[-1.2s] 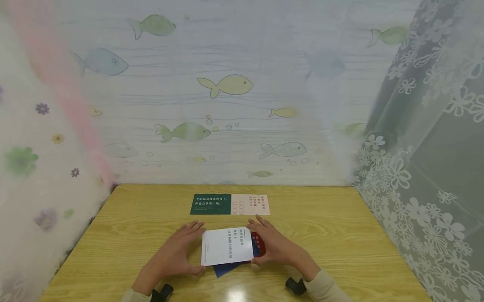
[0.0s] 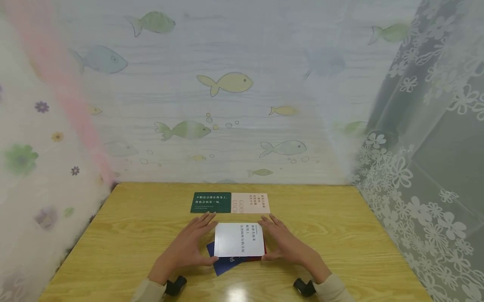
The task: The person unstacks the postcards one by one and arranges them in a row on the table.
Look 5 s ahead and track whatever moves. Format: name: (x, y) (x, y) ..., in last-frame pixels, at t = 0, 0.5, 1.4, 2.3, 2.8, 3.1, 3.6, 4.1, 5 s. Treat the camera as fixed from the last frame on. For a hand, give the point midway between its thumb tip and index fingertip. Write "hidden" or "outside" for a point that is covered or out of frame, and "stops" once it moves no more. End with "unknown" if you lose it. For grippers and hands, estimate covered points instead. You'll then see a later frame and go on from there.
white postcard: (240, 239) (246, 234) (262, 228) (273, 224) (279, 220) (283, 218) (287, 211) (288, 206) (288, 204)
left hand: (216, 240) (224, 233) (240, 226) unknown
right hand: (259, 240) (265, 235) (278, 230) (290, 226) (295, 222) (298, 220) (301, 214) (302, 208) (302, 205)

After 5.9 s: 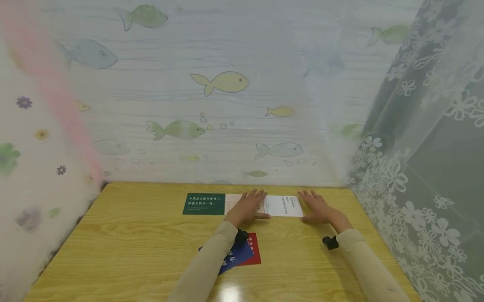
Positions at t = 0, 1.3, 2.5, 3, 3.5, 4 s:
blue postcard: (237, 253) (237, 253) (225, 256) (226, 258) stops

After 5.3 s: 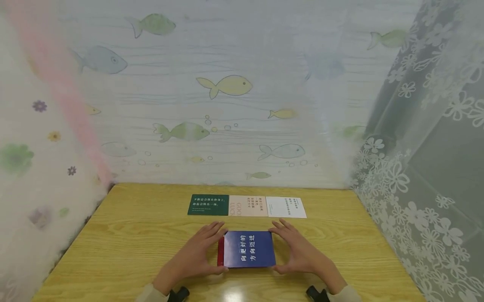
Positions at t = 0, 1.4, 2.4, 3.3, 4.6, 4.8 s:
blue postcard: (249, 249) (283, 240) (296, 237) (304, 228) (317, 214) (318, 212)
right hand: (268, 249) (299, 242) (312, 239) (320, 232) (332, 216) (333, 215)

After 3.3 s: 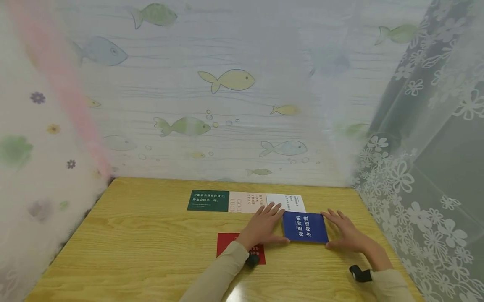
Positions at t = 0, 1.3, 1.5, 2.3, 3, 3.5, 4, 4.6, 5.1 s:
blue postcard: (305, 226) (318, 212) (319, 211) (325, 206) stops
left hand: (285, 225) (299, 211) (301, 210) (308, 206) (306, 205) (306, 205) (301, 205) (276, 218) (243, 236)
right hand: (320, 230) (333, 214) (334, 213) (339, 209) (339, 207) (338, 207) (329, 203) (302, 211) (274, 235)

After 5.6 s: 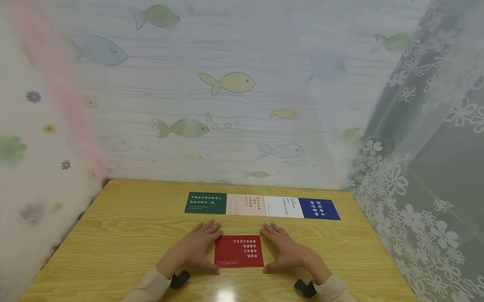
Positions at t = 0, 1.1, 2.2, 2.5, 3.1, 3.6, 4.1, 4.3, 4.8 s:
red postcard: (238, 251) (239, 252) (237, 251) (238, 247) (235, 240) (227, 239) (218, 238) (214, 236) (206, 234)
left hand: (221, 250) (218, 252) (217, 250) (218, 246) (213, 238) (205, 236) (196, 236) (193, 234) (185, 232)
right hand: (259, 249) (257, 253) (256, 250) (256, 247) (253, 239) (246, 238) (238, 236) (234, 234) (225, 232)

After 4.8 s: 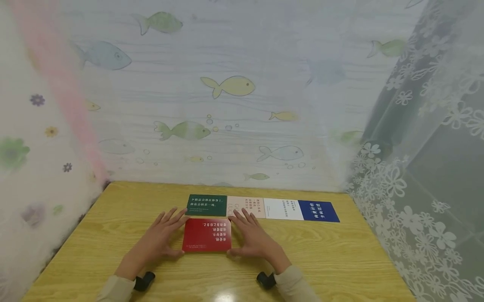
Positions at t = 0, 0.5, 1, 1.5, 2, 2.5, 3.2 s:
red postcard: (207, 235) (199, 232) (193, 228) (185, 220) (179, 213) (174, 208) (167, 204)
left hand: (185, 234) (177, 232) (171, 227) (164, 220) (159, 212) (154, 208) (147, 205)
right hand: (226, 234) (218, 232) (211, 227) (203, 219) (196, 212) (190, 206) (183, 204)

